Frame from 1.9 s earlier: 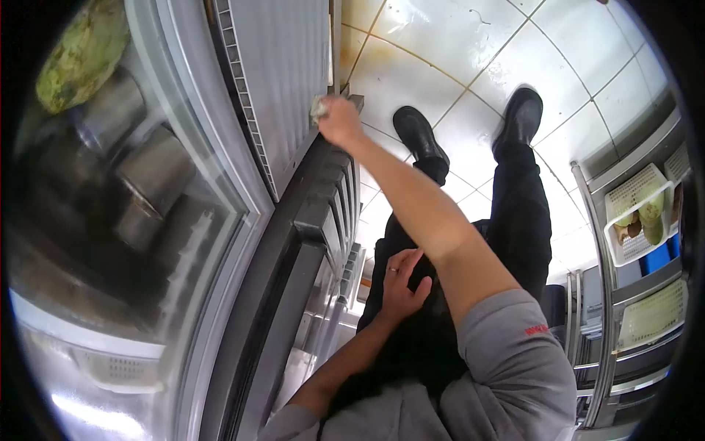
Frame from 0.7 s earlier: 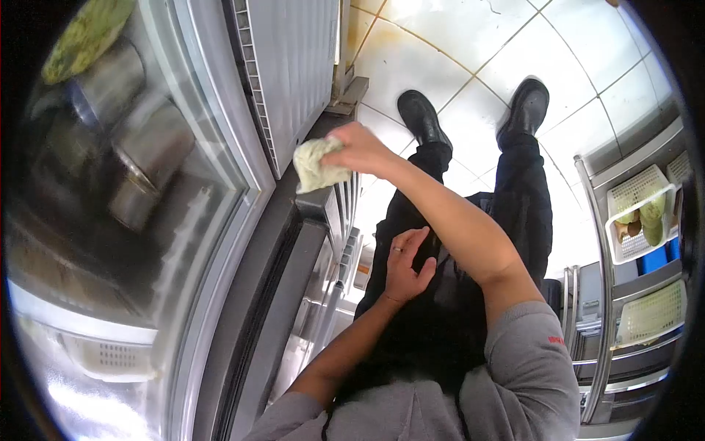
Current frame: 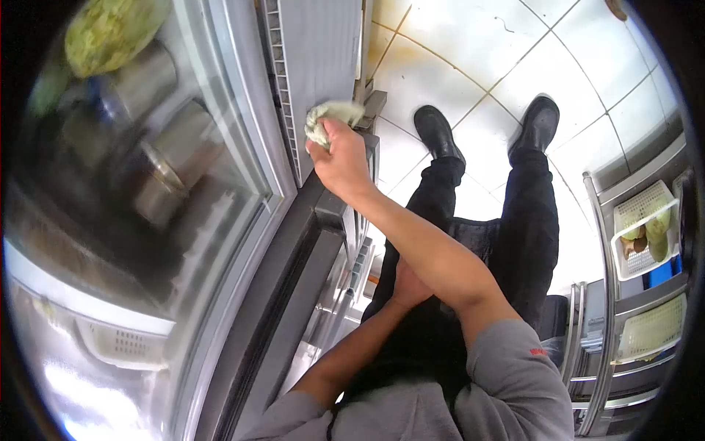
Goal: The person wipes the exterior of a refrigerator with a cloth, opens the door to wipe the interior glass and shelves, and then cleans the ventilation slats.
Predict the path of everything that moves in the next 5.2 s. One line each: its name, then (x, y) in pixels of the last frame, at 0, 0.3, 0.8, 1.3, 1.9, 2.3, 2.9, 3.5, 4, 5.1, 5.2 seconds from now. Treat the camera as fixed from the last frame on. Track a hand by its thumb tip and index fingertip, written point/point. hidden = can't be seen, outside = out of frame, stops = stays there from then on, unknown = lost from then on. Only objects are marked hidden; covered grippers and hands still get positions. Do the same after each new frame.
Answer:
pale green cleaning cloth: (328, 118) (305, 113) (235, 59) (262, 68) hidden (264, 7) outside outside (330, 226) (408, 235) (328, 247)
left hand: (442, 269)/(437, 254) (441, 267)/(436, 248) (445, 271)/(438, 251) (444, 271)/(437, 247) (441, 262)/(432, 234) (448, 261)/(439, 233) (446, 260)/(436, 231) (471, 300)/(465, 274) (440, 297)/(440, 280) (438, 316)/(439, 302) (432, 314)/(433, 300)
right hand: (313, 148)/(317, 132) (299, 129)/(309, 117) (246, 92)/(243, 66) (272, 113)/(268, 91) unknown

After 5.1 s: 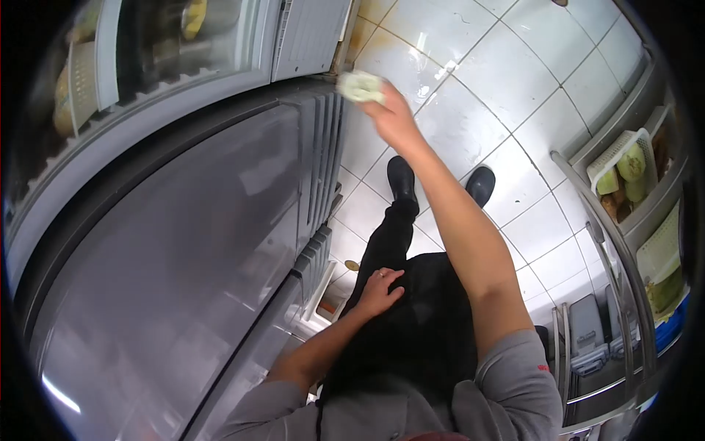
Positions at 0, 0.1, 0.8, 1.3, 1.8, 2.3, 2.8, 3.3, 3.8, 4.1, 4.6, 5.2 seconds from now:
pale green cleaning cloth: (360, 87) (281, 85) (344, 99) (289, 87) (301, 86) (438, 90) (262, 108) (301, 90) (287, 86) (278, 90) (306, 84) (293, 82)
left hand: (401, 290)/(401, 271) (392, 282)/(394, 263) (409, 269)/(409, 251) (409, 269)/(407, 249) (404, 256)/(403, 237) (415, 210)/(416, 192) (385, 192)/(386, 179) (381, 193)/(383, 181) (383, 192)/(382, 181) (385, 190)/(386, 177) stops
right hand: (360, 105)/(356, 91) (303, 96)/(293, 83) (355, 101)/(341, 94) (301, 93)/(299, 89) (327, 94)/(316, 87) (436, 74)/(429, 74) (295, 100)/(288, 99) (319, 95)/(309, 91) (304, 94)/(297, 94) (307, 96)/(294, 94) (325, 99)/(313, 93) (311, 98)/(299, 93)

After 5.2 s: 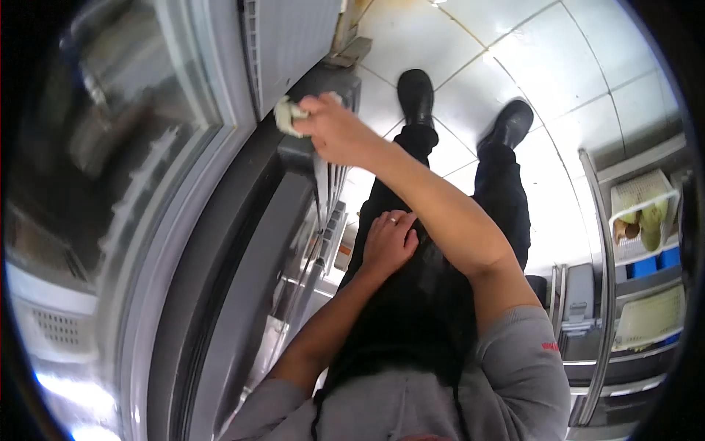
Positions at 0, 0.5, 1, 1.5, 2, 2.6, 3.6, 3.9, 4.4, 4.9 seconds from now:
pale green cleaning cloth: (291, 116) (300, 89) (296, 97) (227, 181) (172, 305) (294, 153) (254, 173) (399, 112) (376, 189) (316, 224)
left hand: (412, 232)/(413, 213) (413, 235)/(415, 217) (413, 234)/(413, 220) (414, 226)/(411, 208) (414, 226)/(413, 209) (409, 219)/(410, 203) (344, 251)/(341, 232) (348, 253)/(345, 235) (424, 288)/(429, 274) (397, 278)/(400, 268)
right hand: (322, 136)/(303, 132) (327, 118)/(315, 107) (313, 121)/(288, 120) (256, 182)/(242, 185) (197, 299)/(195, 296) (294, 160)/(291, 150) (299, 180)/(278, 177) (416, 132)/(406, 114) (360, 211)/(370, 187) (316, 229)/(317, 217)

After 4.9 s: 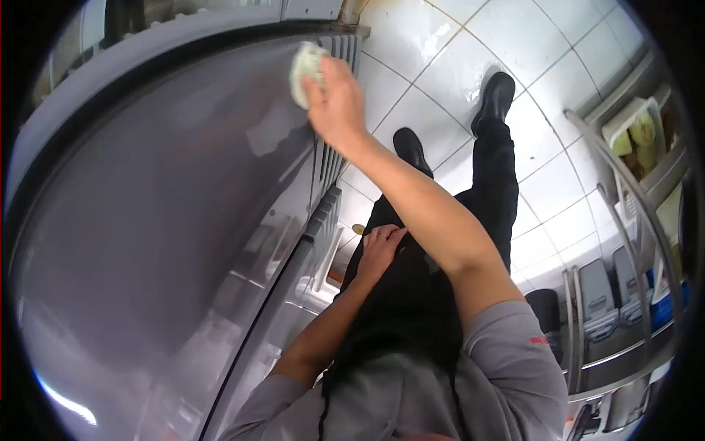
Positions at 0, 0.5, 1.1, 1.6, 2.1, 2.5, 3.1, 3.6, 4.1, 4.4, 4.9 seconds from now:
pale green cleaning cloth: (307, 74) (355, 182) (299, 194) (333, 204) (386, 207) (335, 102) (326, 206) (349, 91) (333, 161) (356, 68) (352, 90)
left hand: (399, 248)/(402, 231) (409, 272)/(413, 257) (391, 280)/(397, 272) (357, 252)/(346, 234) (387, 207)/(382, 197) (321, 130)/(340, 106) (312, 220)/(317, 200) (337, 106)/(345, 84) (324, 173)/(327, 160) (347, 82)/(343, 79) (342, 95)/(341, 88)
right hand: (306, 81)/(311, 63) (356, 181)/(356, 164) (294, 212)/(287, 203) (339, 210)/(334, 202) (407, 245)/(411, 230) (417, 225)/(418, 215) (437, 241)/(435, 234) (442, 244)/(442, 237) (410, 236)/(411, 228) (423, 219)/(423, 212) (422, 217)/(421, 211)

